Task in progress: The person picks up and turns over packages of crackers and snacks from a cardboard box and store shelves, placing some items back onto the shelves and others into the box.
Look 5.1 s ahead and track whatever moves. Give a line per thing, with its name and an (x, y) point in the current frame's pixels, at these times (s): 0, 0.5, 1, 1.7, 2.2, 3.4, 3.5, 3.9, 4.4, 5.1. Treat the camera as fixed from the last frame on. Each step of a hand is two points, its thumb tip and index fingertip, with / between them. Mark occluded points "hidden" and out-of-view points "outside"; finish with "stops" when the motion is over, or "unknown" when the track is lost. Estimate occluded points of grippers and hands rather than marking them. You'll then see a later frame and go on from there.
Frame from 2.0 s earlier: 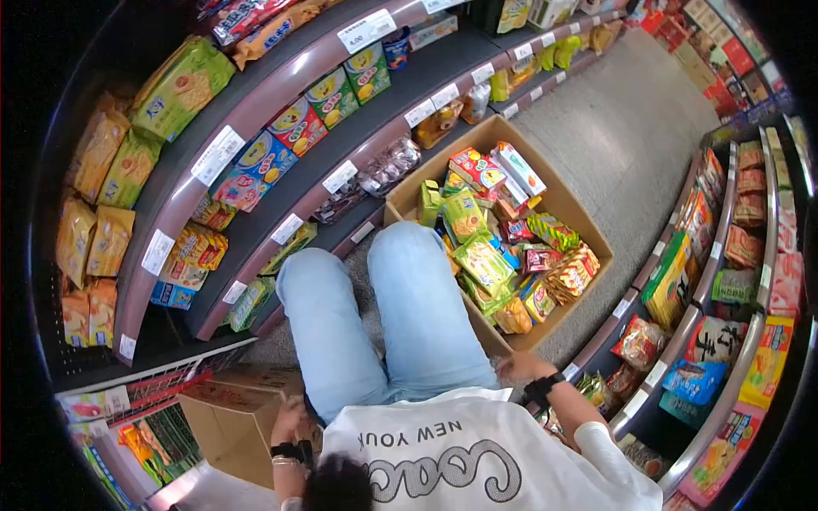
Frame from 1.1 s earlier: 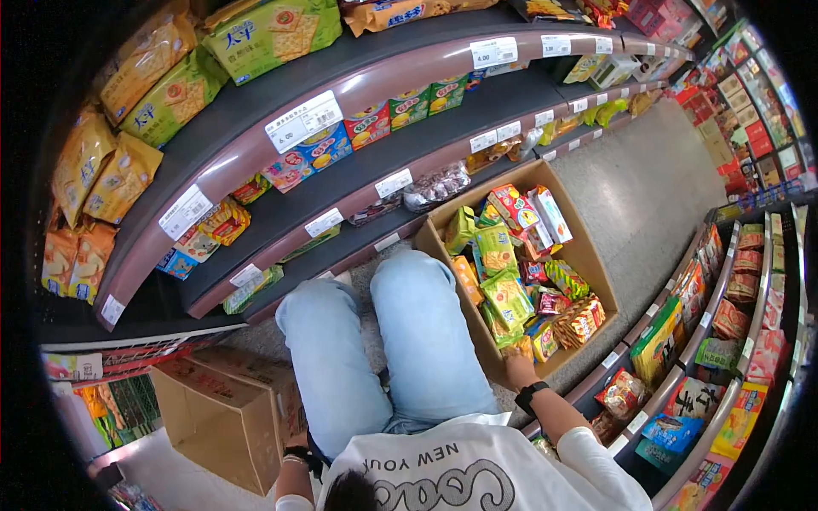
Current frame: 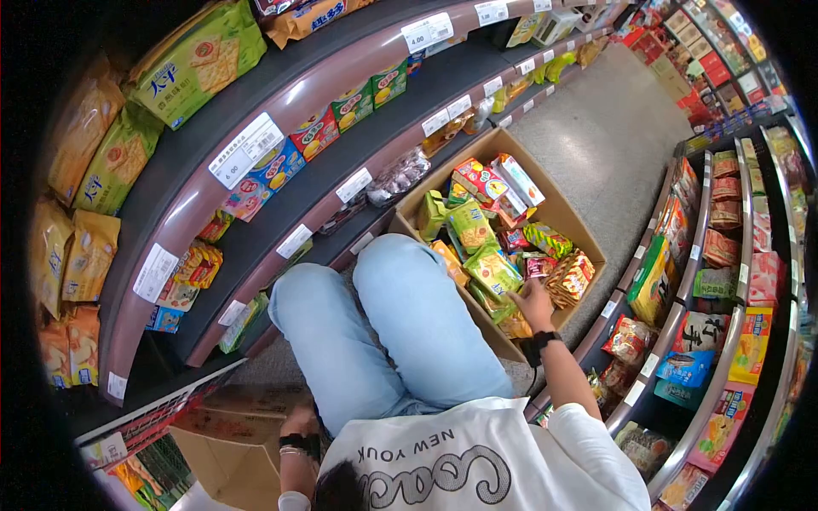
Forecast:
green Taiping cracker pack: (493, 272) (500, 263) (365, 283) (276, 375) (247, 334) (265, 250) (238, 209) (186, 88) (198, 95) (198, 95)
left hand: (310, 404)/(315, 402) (242, 367)/(249, 356) (401, 402)/(317, 315) (236, 389)/(231, 358) (273, 381)/(243, 345) (228, 319)/(175, 271) (202, 284)/(159, 244) (151, 144)/(128, 143) (139, 154)/(98, 155) (504, 221)/(504, 212)
right hand: (508, 297)/(523, 288) (502, 288)/(520, 256) (368, 347)/(428, 207) (296, 364)/(282, 326) (290, 387)/(268, 363) (296, 285)/(299, 213) (252, 226)/(268, 154) (203, 63)/(228, 20) (265, 57)/(292, 16) (507, 245)/(514, 238)

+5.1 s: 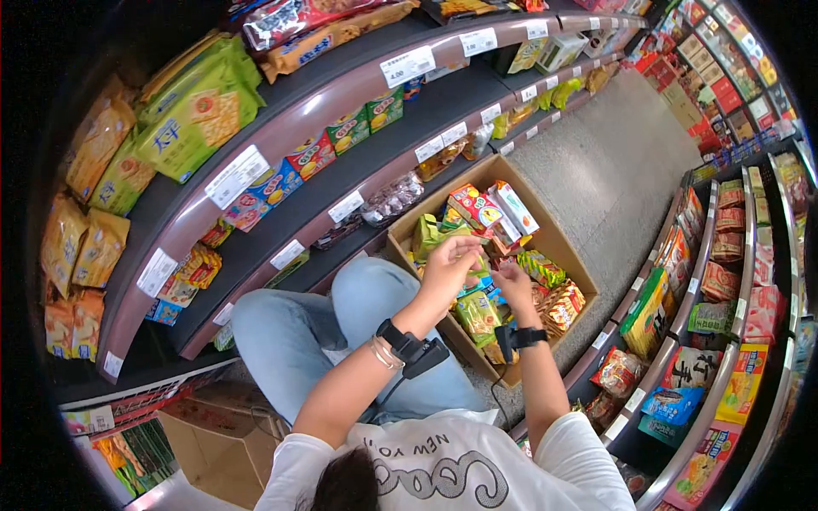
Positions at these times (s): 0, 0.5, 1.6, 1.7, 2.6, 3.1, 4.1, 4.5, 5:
green Taiping cracker pack: hidden (459, 250) (483, 254) (484, 254) (486, 252) (492, 242) (503, 268) (474, 237) (451, 261)
left hand: (476, 252)/(478, 244) (424, 234)/(428, 228) (470, 265)/(469, 247) (466, 257)/(467, 243) (473, 246)/(475, 244) (479, 248)/(480, 246) (472, 255)/(465, 241) (491, 270)/(459, 230) (434, 257)/(436, 244)
right hand: (490, 273)/(499, 266) (461, 267)/(479, 262) (467, 273)/(482, 262) (477, 270)/(494, 263) (488, 252)/(495, 255) (498, 250)/(509, 252) (525, 282)/(526, 260) (474, 291)/(486, 267) (492, 249)/(492, 230)

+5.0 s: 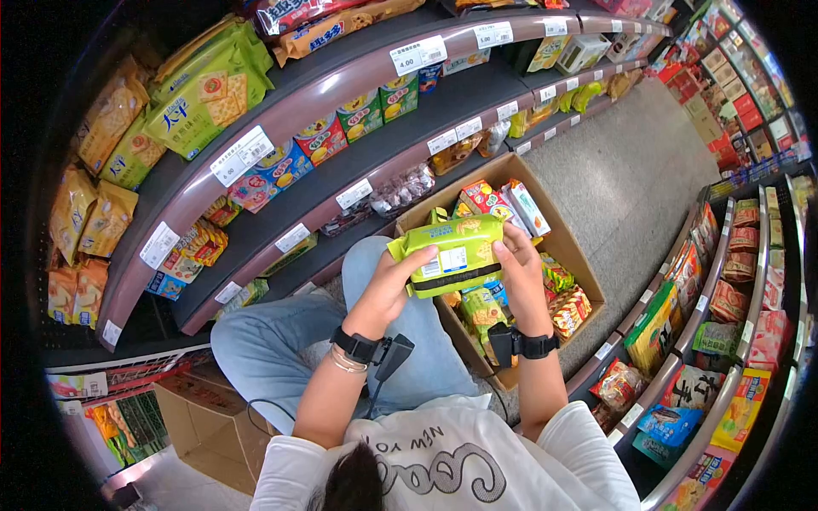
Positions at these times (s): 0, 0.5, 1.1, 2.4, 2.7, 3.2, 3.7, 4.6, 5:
green Taiping cracker pack: (450, 254) (437, 241) (429, 237) (138, 184) (141, 179) stops
teal bear biscuit bag: (462, 243) (462, 243) (462, 243) hidden hidden hidden hidden (465, 258) (463, 260)
left hand: (433, 249)/(437, 236) (389, 228)/(399, 220) (350, 223)/(393, 218) (117, 224)/(105, 228) (122, 214)/(104, 223) (119, 208)/(104, 221) (181, 164)/(171, 164) (457, 231)/(458, 234) (450, 233)/(452, 235)
right hand: (494, 246)/(496, 226) (460, 281)/(487, 211) (447, 238)/(461, 209) (140, 191)/(148, 151) (143, 183)/(151, 147) (153, 179)/(154, 169) (248, 167)/(258, 152) (465, 274)/(483, 265) (463, 274)/(484, 266)

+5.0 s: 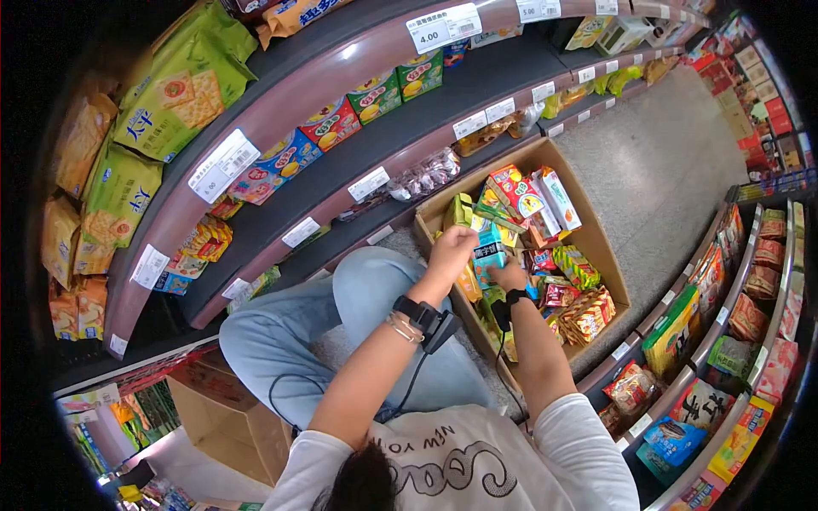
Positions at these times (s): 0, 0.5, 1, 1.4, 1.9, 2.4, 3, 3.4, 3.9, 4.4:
teal bear biscuit bag: (487, 253) (515, 252) (386, 276) (238, 326) (198, 384) (206, 370) (200, 330) (175, 301) (188, 286) (188, 281)
left hand: (477, 235)/(478, 236) (491, 233)/(472, 215) (366, 274)/(375, 246) (222, 343)/(218, 322) (186, 387)/(197, 353) (186, 381)/(201, 347) (189, 349)/(189, 334) (164, 315)/(162, 306) (186, 303)/(175, 290) (176, 305)/(170, 300)
right hand: (486, 268)/(509, 260) (521, 274)/(524, 260) (414, 311)/(413, 270) (254, 358)/(256, 317) (223, 402)/(206, 393) (235, 409)/(212, 369) (216, 338)/(206, 309) (185, 307)/(177, 282) (195, 290)/(193, 268) (194, 290)/(197, 273)

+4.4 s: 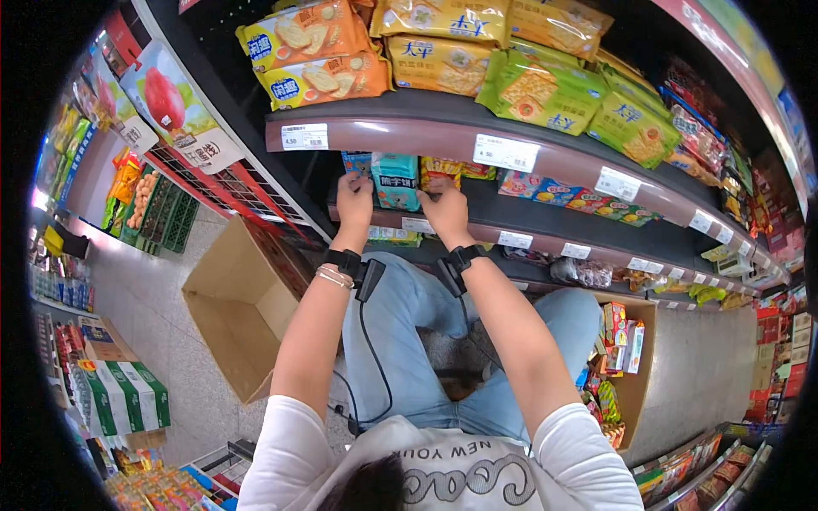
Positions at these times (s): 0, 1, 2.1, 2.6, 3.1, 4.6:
green Taiping cracker pack: (572, 398) (572, 398) (573, 387) (631, 380) (640, 364) (645, 346)
left hand: (368, 182)/(358, 172) (655, 344)/(655, 343) (605, 358)/(603, 361) (628, 353)/(623, 359) (633, 339)/(630, 337) (634, 342)/(631, 335)
right hand: (420, 193)/(434, 186) (670, 351)/(666, 348) (551, 404)/(576, 397) (610, 408)/(638, 381) (643, 374)/(640, 367) (648, 361)/(657, 355)

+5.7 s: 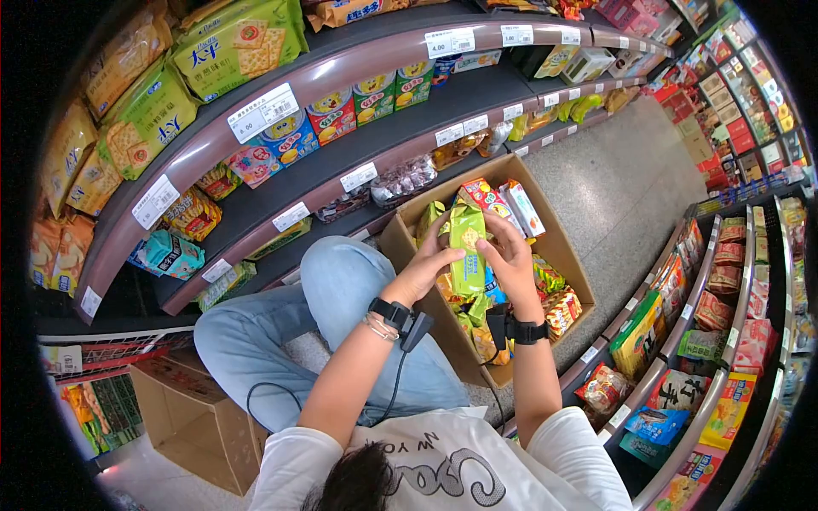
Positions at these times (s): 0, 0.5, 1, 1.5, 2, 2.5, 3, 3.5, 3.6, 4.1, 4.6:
green Taiping cracker pack: (467, 249) (464, 233) (470, 239) (465, 209) (222, 181) (87, 221) (94, 200) stops
left hand: (462, 248)/(450, 213) (432, 214)/(435, 215) (442, 222)/(453, 221) (434, 222)/(418, 192) (182, 232)/(171, 209) (79, 258)/(62, 258) (86, 236)/(68, 242) (86, 236)/(69, 241) (84, 237)/(67, 245) (121, 193)/(100, 186) (474, 232)/(471, 215)
right hand: (478, 245)/(484, 218) (469, 267)/(489, 217) (515, 227)/(510, 229) (492, 236)/(510, 201) (237, 208)/(247, 129) (91, 238)/(80, 184) (95, 219)/(84, 187) (101, 217)/(92, 189) (102, 217)/(93, 188) (160, 198)/(165, 178) (492, 244)/(497, 239)

